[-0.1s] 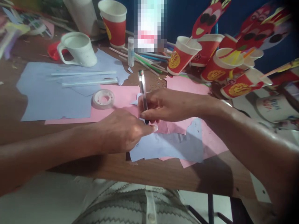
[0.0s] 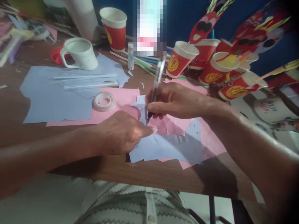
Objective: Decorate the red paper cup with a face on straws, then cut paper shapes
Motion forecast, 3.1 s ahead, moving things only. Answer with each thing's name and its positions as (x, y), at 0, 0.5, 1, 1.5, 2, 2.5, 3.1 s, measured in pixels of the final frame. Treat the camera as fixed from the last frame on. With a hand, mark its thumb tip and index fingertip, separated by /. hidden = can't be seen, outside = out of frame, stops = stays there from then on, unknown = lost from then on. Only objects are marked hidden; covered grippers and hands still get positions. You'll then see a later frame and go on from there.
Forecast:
black and clear pen: (156, 89) (201, 109) (207, 108) (217, 105) (226, 107) (224, 137) (197, 151)
small clear round cap: (154, 130) (148, 128) (149, 119) (157, 124) (161, 128) (164, 127) (158, 126)
left hand: (143, 136)/(147, 139) (139, 124)/(149, 126) (147, 122)/(154, 118) (153, 126)/(163, 122) (161, 129)/(166, 125) (161, 130)/(164, 129) (155, 128)/(163, 128)
right hand: (148, 109)/(151, 114) (193, 110)/(191, 113) (194, 112)/(191, 115) (208, 104)/(206, 109) (213, 108)/(207, 113) (195, 127)/(188, 124) (180, 136)/(170, 133)

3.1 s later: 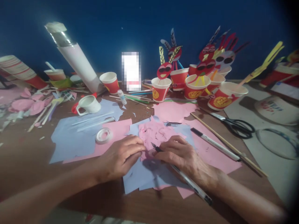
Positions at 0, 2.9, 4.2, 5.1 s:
black and clear pen: (182, 175) (163, 130) (184, 176) (166, 193)
small clear round cap: (145, 152) (152, 153) (151, 156) hidden
left hand: (142, 155)/(151, 154) (148, 168)/(152, 158) (141, 162)/(142, 167) (137, 163)/(139, 169)
right hand: (165, 160)/(156, 158) (155, 138)/(155, 142) (160, 167)/(161, 167) (153, 171)/(150, 170)

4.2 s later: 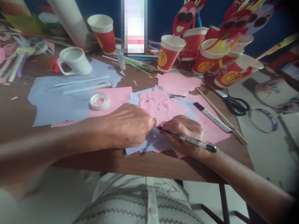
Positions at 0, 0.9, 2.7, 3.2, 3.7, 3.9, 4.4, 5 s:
black and clear pen: (187, 139) (168, 153) (151, 91) (153, 85) (216, 96) (218, 97) (222, 114) (259, 105)
small clear round cap: (154, 123) hidden (156, 121) (155, 121) (152, 115) (154, 109) (157, 94) (189, 88)
left hand: (143, 127)/(143, 133) (139, 128)/(141, 134) (141, 129)/(146, 133) (140, 130)/(143, 134) (152, 117)/(152, 118) (157, 125)/(160, 115) (157, 95)/(165, 95) (195, 89)/(189, 87)
right hand: (163, 133)/(164, 133) (155, 136)/(152, 135) (146, 107)/(151, 112) (147, 103)/(151, 109) (201, 98)/(200, 103) (205, 97)/(202, 104) (202, 104)/(195, 99) (243, 94)/(238, 98)

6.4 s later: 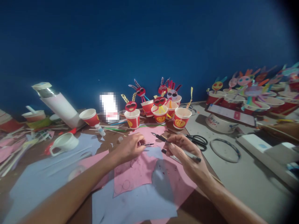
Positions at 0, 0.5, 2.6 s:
black and clear pen: (177, 147) (172, 151) (155, 143)
pen cap with black clip: (148, 144) (141, 151) (144, 137)
left hand: (143, 146)/(145, 147) (135, 153)/(137, 152) unknown
right hand: (170, 143)/(169, 143) (171, 144)/(166, 151) (183, 163)/(182, 162)

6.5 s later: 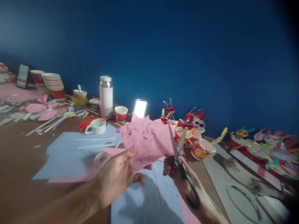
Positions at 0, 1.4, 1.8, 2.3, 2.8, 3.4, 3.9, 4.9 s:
pink paper piece with traced circles: (146, 141) (139, 136) (145, 150) (147, 152) (148, 151) (147, 152) (147, 154) (150, 155)
black-handled scissors: (181, 165) (152, 180) (152, 184) (151, 183) (151, 185) (151, 184) (151, 184) (152, 186)
left hand: (138, 152)/(147, 149) (133, 148)/(135, 152) (145, 161)/(145, 165) (146, 166)/(146, 170) stops
right hand: (180, 177)/(166, 160) (156, 207)/(148, 195) (154, 205)/(146, 193) (150, 199)/(147, 195) (150, 204)/(146, 194) (151, 202)/(147, 200) (151, 206)/(148, 201) (152, 208)/(148, 203)

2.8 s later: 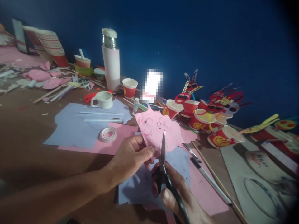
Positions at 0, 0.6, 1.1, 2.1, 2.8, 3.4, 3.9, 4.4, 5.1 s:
pink paper piece with traced circles: (157, 131) (156, 132) (156, 134) (158, 136) (157, 140) (157, 141) (157, 142) (158, 144) (163, 143)
left hand: (158, 150)/(157, 154) (155, 149)/(156, 154) (157, 151)/(157, 155) (156, 151)/(157, 154) (158, 156)/(156, 161) (158, 157)/(156, 162) (157, 159)/(157, 163) (156, 162)/(154, 167) (161, 157)/(158, 162)
right hand: (161, 192)/(154, 175) (162, 192)/(156, 182) (163, 196)/(157, 184) (163, 197)/(156, 185) (164, 197)/(156, 187) (163, 201)/(157, 187) (162, 205)/(159, 191) (163, 204)/(159, 192) (165, 198)/(160, 184)

